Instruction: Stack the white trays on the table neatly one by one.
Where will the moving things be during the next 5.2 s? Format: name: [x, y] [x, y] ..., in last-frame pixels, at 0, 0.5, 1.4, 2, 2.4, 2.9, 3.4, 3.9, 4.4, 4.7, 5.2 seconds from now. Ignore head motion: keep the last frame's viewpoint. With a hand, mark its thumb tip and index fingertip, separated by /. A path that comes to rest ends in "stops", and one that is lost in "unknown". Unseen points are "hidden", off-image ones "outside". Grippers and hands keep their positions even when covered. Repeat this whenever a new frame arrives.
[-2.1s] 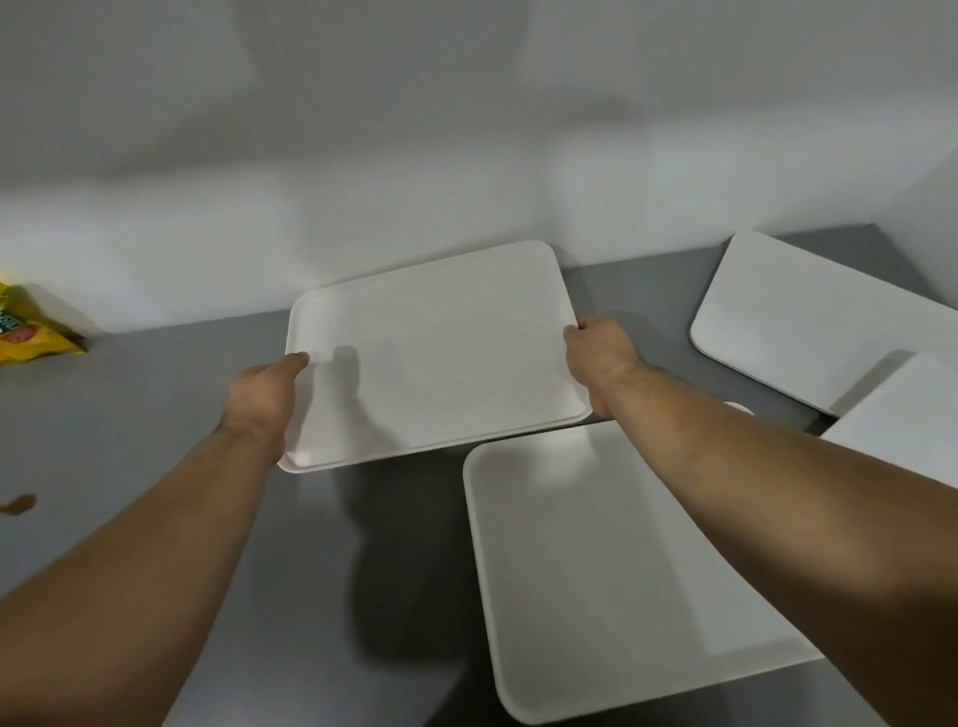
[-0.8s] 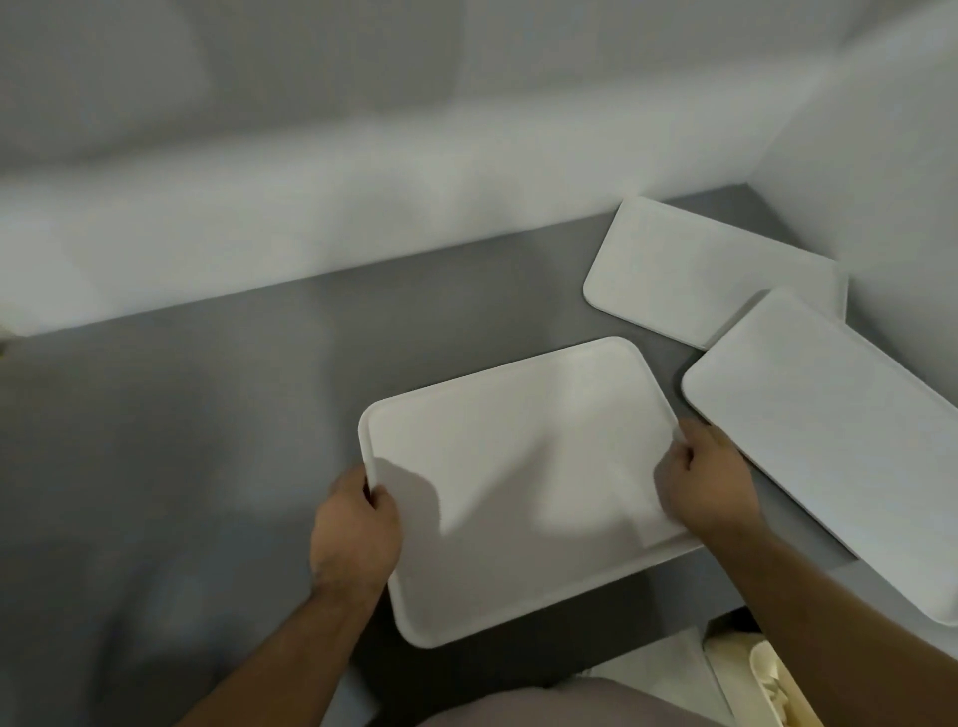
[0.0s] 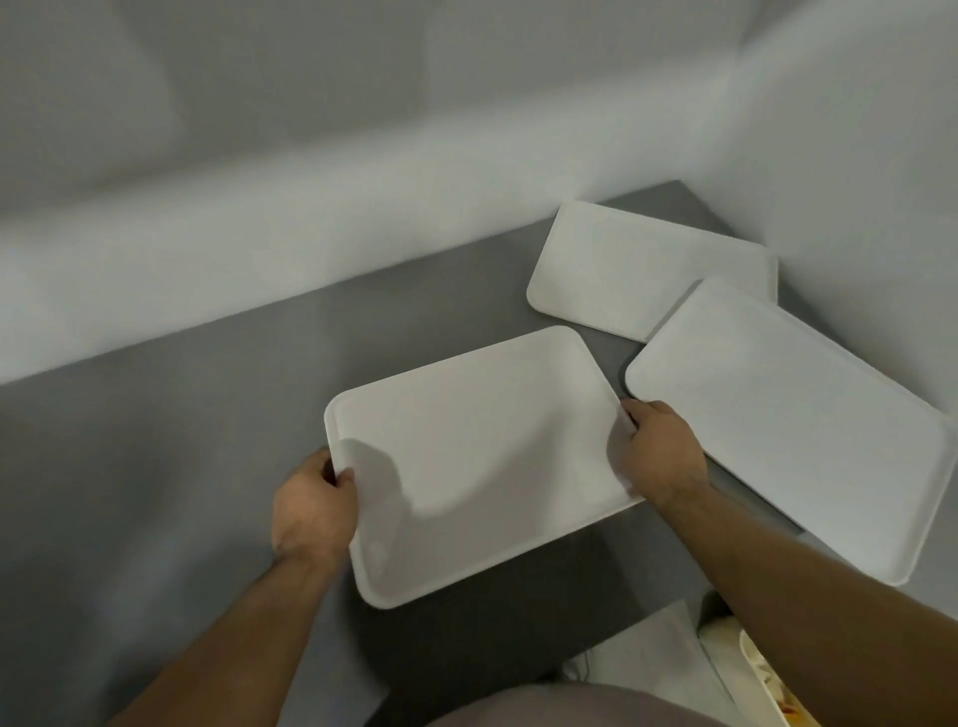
white rectangular tray: [479, 460] [488, 441] [488, 441] [488, 441] [488, 441] hidden hidden hidden hidden hidden hidden
white rectangular tray: [790, 420] [790, 420] [770, 410] [758, 407] [668, 417] [510, 448] [486, 467] [487, 462] [498, 464] stops
left hand: [342, 471]/[347, 459] [365, 485]/[334, 444] [657, 425]/[654, 399] [640, 346]/[638, 360] [543, 362]/[541, 384] [352, 486]/[357, 492] [354, 484]/[352, 482] [370, 475]/[342, 453] [465, 419]/[460, 407] [531, 366]/[526, 356] [564, 358]/[558, 345]
right hand: [630, 431]/[621, 417] [663, 447]/[662, 426] [941, 526]/[932, 541] [950, 497]/[916, 500] [852, 411]/[835, 426] [675, 420]/[640, 393] [643, 440]/[632, 412] [647, 439]/[634, 407] [696, 391]/[684, 386] [782, 349]/[780, 347] [798, 329]/[794, 328]

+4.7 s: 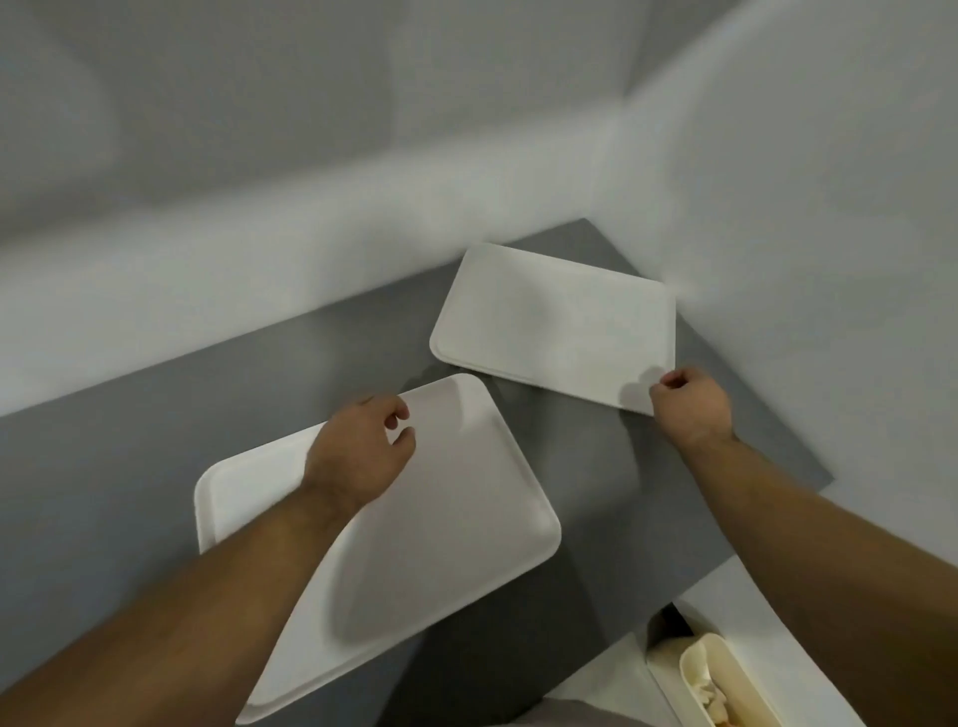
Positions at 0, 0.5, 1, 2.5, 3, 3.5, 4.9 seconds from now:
white rectangular tray: [557, 325] [556, 326] [562, 316] [373, 525] [376, 521] [373, 533] [530, 335]
left hand: [408, 428]/[405, 417] [445, 416]/[438, 403] [425, 426]/[432, 420] [226, 604]/[226, 569] [235, 597]/[225, 554] outside/[265, 583] [498, 436]/[471, 381]
right hand: [659, 391]/[659, 388] [678, 367]/[678, 365] [680, 361]/[676, 364] [496, 511]/[523, 468] [497, 518]/[524, 476] [459, 610]/[481, 541] [607, 384]/[614, 379]

